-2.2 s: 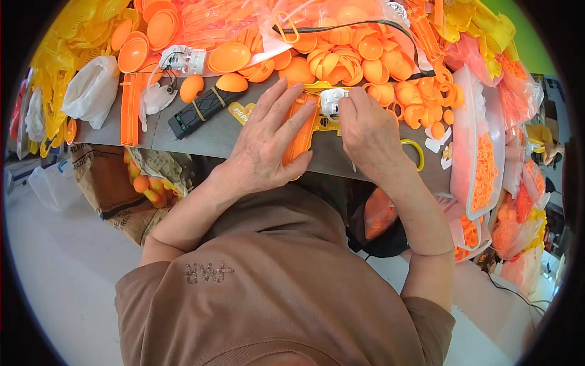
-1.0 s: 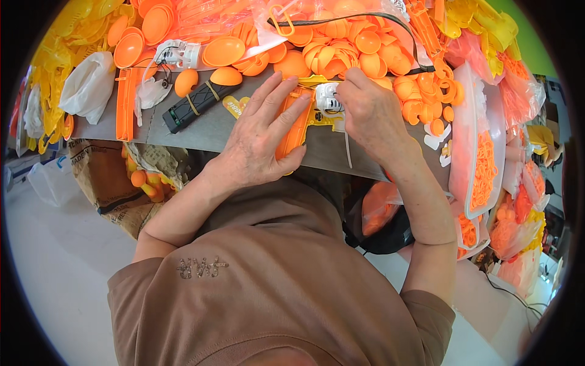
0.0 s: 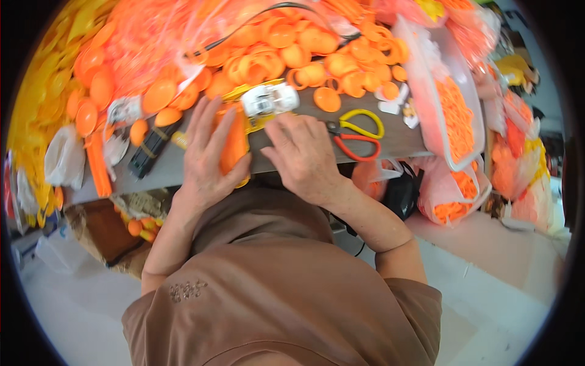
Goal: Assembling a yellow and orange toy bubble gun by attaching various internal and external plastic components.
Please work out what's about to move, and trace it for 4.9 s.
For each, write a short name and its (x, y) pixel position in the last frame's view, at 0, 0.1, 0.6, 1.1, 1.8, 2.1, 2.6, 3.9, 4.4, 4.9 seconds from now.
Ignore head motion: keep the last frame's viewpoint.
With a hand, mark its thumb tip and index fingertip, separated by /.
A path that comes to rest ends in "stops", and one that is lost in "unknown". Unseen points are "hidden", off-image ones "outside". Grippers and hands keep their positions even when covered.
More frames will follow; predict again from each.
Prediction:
orange ring trigger: hidden hidden hidden hidden hidden hidden hidden (254, 168) (247, 153) (264, 132)
left hand: (242, 156)/(237, 110) (239, 156)/(233, 110) (244, 150)/(226, 106) (229, 139)/(212, 103) (211, 135)/(199, 110) (208, 140)/(199, 114) (201, 144)/(197, 121) (251, 167)/(250, 143) (249, 158)/(252, 143) (246, 155)/(241, 115)
right hand: (273, 154)/(273, 128) (289, 151)/(289, 131) (466, 103)/(468, 100) (443, 67)/(443, 66) (437, 54)/(440, 54) (455, 73)/(455, 75) (439, 102)/(443, 106) (258, 184)/(261, 167) (255, 171)/(254, 160) (270, 148)/(269, 137)

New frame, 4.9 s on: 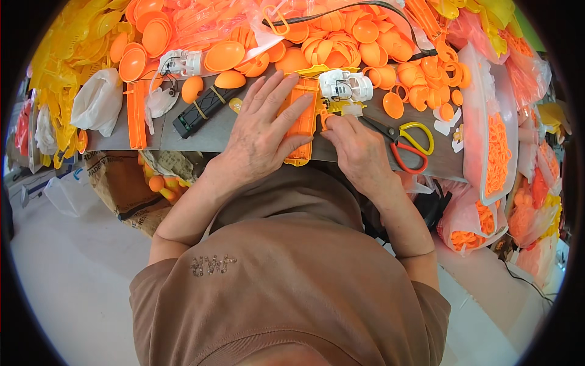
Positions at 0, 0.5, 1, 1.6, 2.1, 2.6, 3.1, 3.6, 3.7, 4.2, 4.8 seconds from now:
orange ring trigger: (326, 119) (324, 124) (324, 120) (327, 119) (326, 119) (332, 119) (339, 117) (342, 118) (340, 117) (332, 117) (329, 119)
black battery pack with rubber bands: (205, 108) (205, 108) (205, 108) (188, 87) (264, 30) (304, 36) (297, 48) (305, 45) (303, 46) (244, 39) (198, 111)
left hand: (303, 138)/(310, 97) (305, 134)/(321, 109) (298, 130)/(302, 95) (190, 107)/(174, 89) (274, 41)/(279, 23) (309, 60)/(306, 35) (295, 73)/(290, 46) (296, 69)/(274, 35) (292, 69)/(273, 37) (238, 68)/(241, 40) (192, 122)/(197, 98)
right hand: (328, 137)/(331, 126) (329, 134)/(335, 130) (331, 136)/(335, 129) (297, 172)/(306, 136) (298, 166)/(307, 145) (298, 166)/(309, 147) (302, 164)/(310, 150) (305, 168)/(307, 146) (304, 167)/(306, 147) (299, 166)/(307, 145) (303, 158)/(311, 133)

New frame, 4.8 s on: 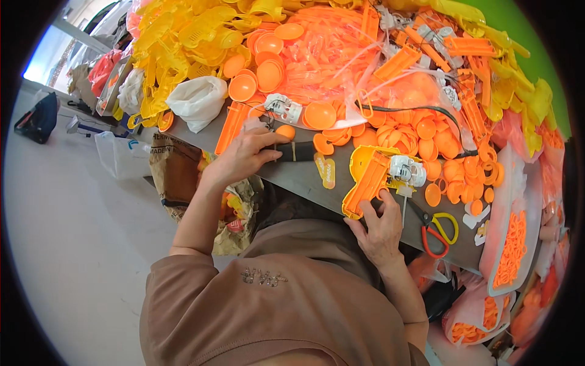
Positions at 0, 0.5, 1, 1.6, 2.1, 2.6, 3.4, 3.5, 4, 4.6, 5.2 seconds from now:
yellow toy gun shell half: hidden hidden hidden (327, 131) (338, 158) (381, 162) (365, 188) stops
left hand: (277, 158)/(287, 141) (274, 136)/(274, 123) (202, 41)/(194, 34) (285, 123)/(281, 64) (349, 181)/(337, 114) (381, 176)/(392, 133) (371, 204)/(379, 160) stops
right hand: (351, 220)/(365, 202) (361, 222)/(378, 204) (372, 218)/(381, 206) (326, 204)/(364, 160) (299, 250)/(319, 195) (390, 257)/(397, 235) (402, 163)/(412, 163) (404, 164)/(413, 164) (407, 174)/(405, 165) (407, 173)/(409, 166) (412, 172)/(411, 165)

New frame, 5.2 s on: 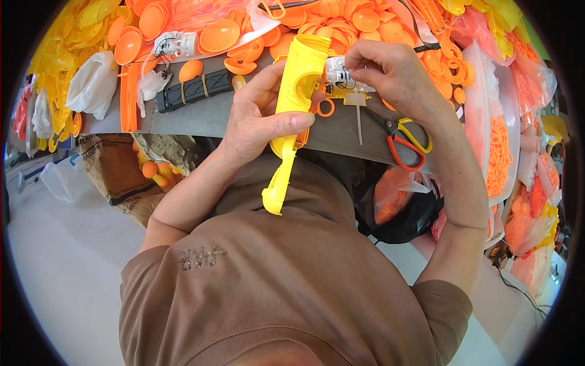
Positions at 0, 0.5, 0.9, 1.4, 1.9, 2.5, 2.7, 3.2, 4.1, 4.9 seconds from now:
yellow toy gun shell half: (294, 102) (294, 101) (295, 101) (294, 100) (294, 99) (321, 89) (331, 88) (331, 90) (334, 90) (338, 93)
left hand: (308, 119)/(307, 62) (308, 119)/(306, 63) (306, 118)/(306, 64) (307, 119)/(309, 66) (308, 116)/(309, 63) (342, 97)/(334, 55) (352, 98)/(340, 56) (352, 101)/(341, 61) (355, 99)/(342, 62) (358, 105)/(345, 68)
right hand: (358, 72)/(354, 64) (354, 80)/(347, 70) (347, 75)/(342, 65) (347, 74)/(350, 66) (352, 71)/(352, 61) (346, 70)/(346, 53) (349, 67)/(348, 53) (356, 66)/(356, 61) (345, 68)/(361, 65) (363, 84)/(372, 82)

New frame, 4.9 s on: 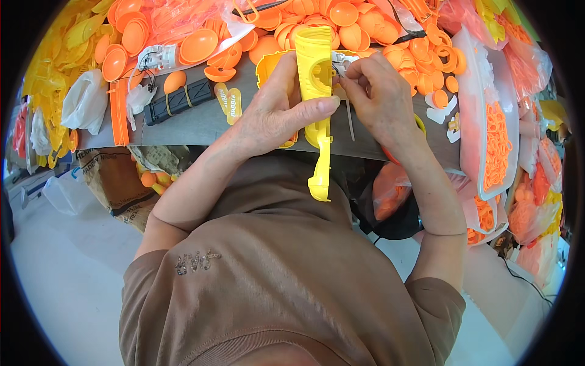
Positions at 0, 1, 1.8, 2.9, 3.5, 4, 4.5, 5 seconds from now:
yellow toy gun body with orange battery compartment and white motor: (294, 90) (294, 90) (294, 90) (294, 90) (297, 113) (280, 117) (274, 119) (278, 111)
orange ring trigger: (310, 107) (310, 107) (310, 107) (310, 107) (305, 108) (285, 123) (284, 124) (287, 129)
yellow toy gun shell half: (316, 91) (301, 90) (299, 91) (320, 80) (319, 78) (297, 90) (289, 91) (279, 88)
left hand: (336, 102)/(323, 65) (310, 100)/(298, 56) (310, 104)/(297, 56) (316, 99)/(332, 50) (314, 95)/(336, 50) (293, 111)/(313, 60) (285, 108)/(305, 57) (285, 127)/(282, 44)
right hand: (346, 80)/(355, 77) (343, 69)/(341, 60) (336, 73)/(337, 67) (392, 113)/(393, 104) (362, 105)/(365, 83) (341, 111)/(344, 87) (316, 105)/(331, 79) (317, 117)/(346, 70)

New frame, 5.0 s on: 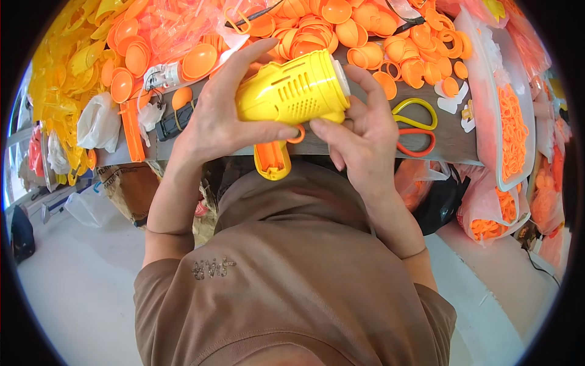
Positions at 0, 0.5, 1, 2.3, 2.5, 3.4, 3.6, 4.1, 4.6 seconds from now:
yellow toy gun body with orange battery compartment and white motor: (279, 119) (271, 188) (291, 144) (274, 141) (288, 107) (193, 146) (180, 162) (199, 87) (216, 92)
orange ring trigger: (295, 134) hidden hidden hidden hidden (217, 136) (196, 160) (213, 57) (242, 67)
yellow toy gun shell half: (279, 96) (252, 185) (296, 176) (278, 164) (294, 142) (176, 156) (164, 175) (191, 86) (209, 90)
orange round cap: (386, 85) (386, 85) (386, 85) (386, 85) (386, 85) (386, 85) (386, 85) (384, 88) (322, 111)
left hand: (289, 134)/(277, 52) (268, 196)/(267, 136) (281, 173)/(280, 113) (280, 193)/(260, 99) (296, 205)/(309, 69) (139, 169)/(182, 101) (135, 191)/(169, 114) (164, 89)/(182, 60) (191, 88)/(209, 56)
right hand: (319, 121)/(346, 69) (311, 212)/(337, 125) (307, 210)/(321, 109) (294, 192)/(342, 113) (296, 168)/(308, 46) (282, 202)/(276, 124) (277, 218)/(268, 137) (388, 103)/(395, 89) (334, 120)/(331, 107)

